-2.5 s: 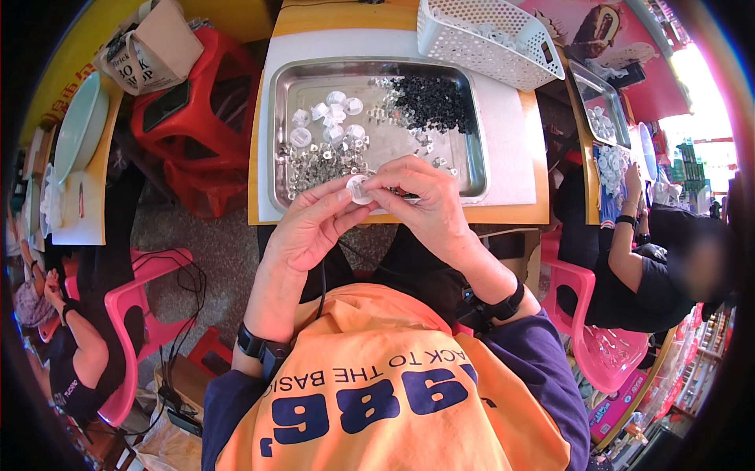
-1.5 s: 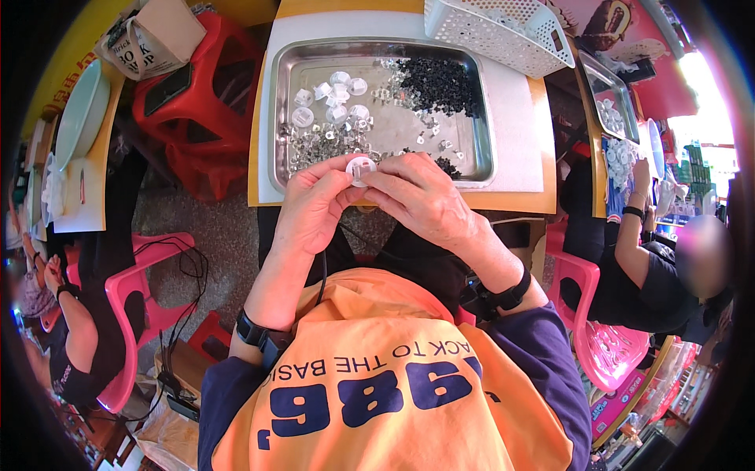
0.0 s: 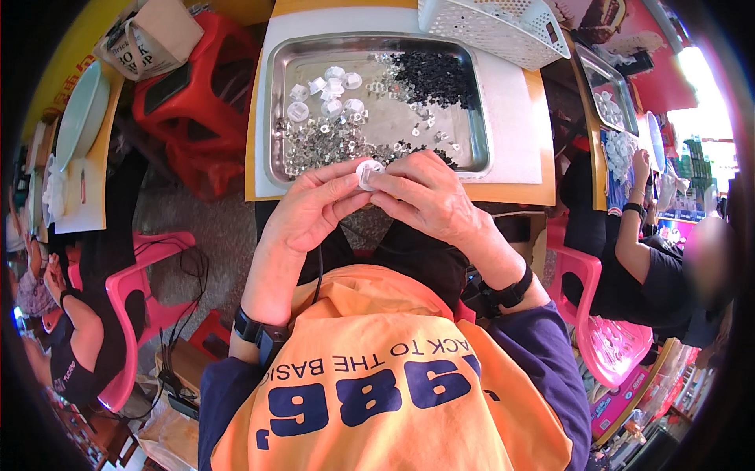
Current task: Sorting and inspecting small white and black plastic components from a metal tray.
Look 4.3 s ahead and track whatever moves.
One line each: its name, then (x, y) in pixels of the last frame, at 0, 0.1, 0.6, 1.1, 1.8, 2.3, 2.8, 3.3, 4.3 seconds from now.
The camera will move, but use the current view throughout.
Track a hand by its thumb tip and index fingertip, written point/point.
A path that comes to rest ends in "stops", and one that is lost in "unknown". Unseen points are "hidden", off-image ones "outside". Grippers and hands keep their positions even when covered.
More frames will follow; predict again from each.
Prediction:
white round plastic housing: (369, 174) (365, 175) (351, 168) (351, 172) (361, 177) (378, 189) (379, 200) (376, 202) (385, 184)
small black plastic piece: hidden hidden hidden (437, 112) (402, 156) (381, 181) (381, 190) (375, 191) (382, 180)
left hand: (349, 174)/(365, 160) (346, 174)/(360, 161) (331, 167)/(348, 155) (329, 168)/(348, 158) (335, 164)/(363, 161) (354, 163)/(374, 172) (362, 175)/(377, 182) (360, 176)/(376, 188) (377, 180)/(384, 173)
right hand: (380, 197)/(375, 178) (378, 196)/(373, 177) (452, 104)/(451, 102) (447, 112)/(438, 106) (419, 146)/(405, 147) (396, 178)/(391, 169) (395, 190)/(396, 181) (389, 189)/(388, 179) (386, 179)/(393, 178)

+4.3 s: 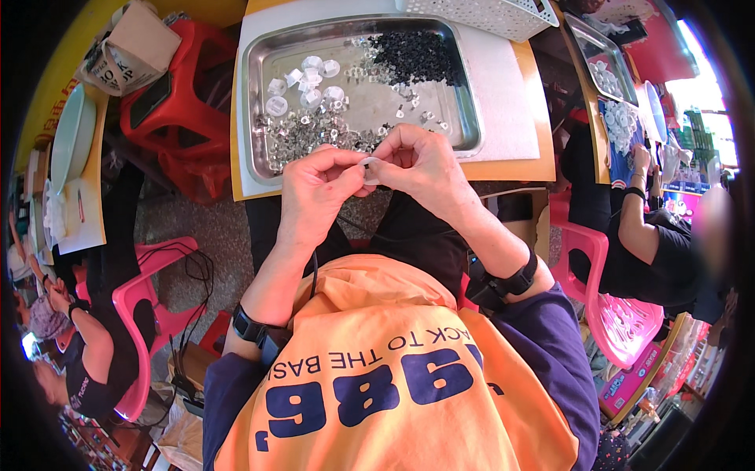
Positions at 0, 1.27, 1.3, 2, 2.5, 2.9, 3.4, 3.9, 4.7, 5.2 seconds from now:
white round plastic housing: (370, 171) (370, 167) (370, 167) (371, 171) (373, 168) (368, 165) (360, 160) (362, 165) outside hidden
left hand: (362, 167)/(369, 159) (349, 161)/(365, 146) (349, 163)/(364, 147) (356, 175)/(365, 142) (351, 159)/(368, 140) (348, 161)/(363, 148) (343, 164)/(356, 147) (347, 165)/(357, 140) (280, 155)/(311, 132) (255, 155)/(282, 131)
right hand: (371, 165)/(379, 163) (375, 159)/(374, 151) (374, 160)/(375, 151) (376, 172)/(377, 156) (379, 156)/(378, 150) (372, 161)/(374, 150) (365, 175)/(366, 157) (363, 168)/(369, 148) outside (339, 70)/(333, 56)

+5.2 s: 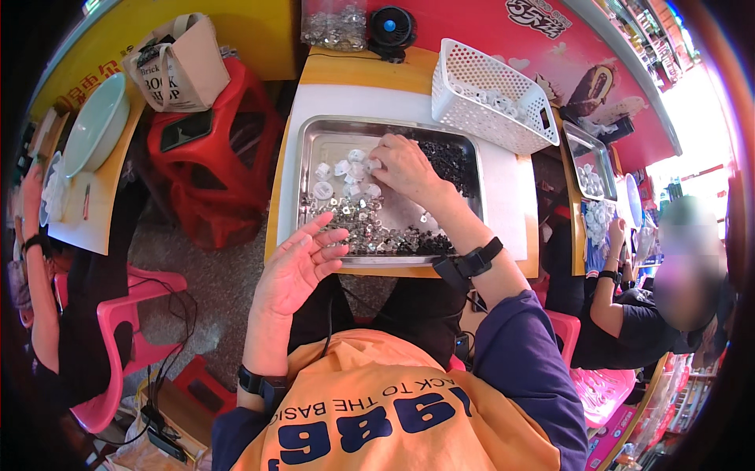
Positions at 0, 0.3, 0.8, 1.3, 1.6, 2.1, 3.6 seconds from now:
white round plastic housing: (373, 164) (390, 185) (380, 238) (377, 256) (376, 264) (369, 260) (374, 255)
left hand: (305, 234)/(325, 215) (332, 232)/(346, 221) (365, 231)/(372, 229) (363, 251)/(370, 238) (365, 262)/(376, 246) (356, 256)/(367, 242) (357, 247)/(371, 237)
right hand: (375, 168)/(373, 152) (398, 193)/(394, 182) (391, 246)/(383, 231) (388, 252)/(386, 249) (413, 230)/(411, 226) (431, 208)/(430, 202) (428, 216)/(425, 212)

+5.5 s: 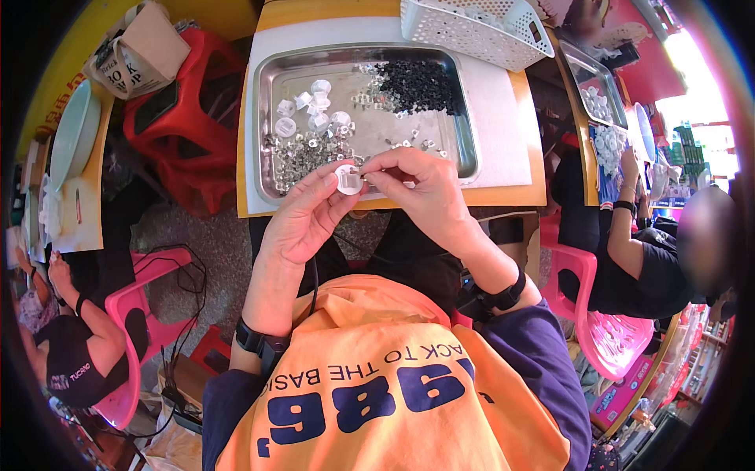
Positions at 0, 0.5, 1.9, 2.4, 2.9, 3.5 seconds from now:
white round plastic housing: (348, 179) (344, 168) (355, 183) (361, 194) (359, 180) (356, 185)
left hand: (329, 174)/(347, 161) (325, 169)/(339, 153) (349, 180)/(363, 168) (353, 191)/(367, 180) (337, 176)/(357, 162) (336, 178)/(356, 169)
right hand: (374, 174)/(369, 163) (364, 188)/(359, 172) (369, 205)/(365, 192) (377, 211)/(366, 200) (375, 197)/(369, 182) (368, 202)/(359, 188)

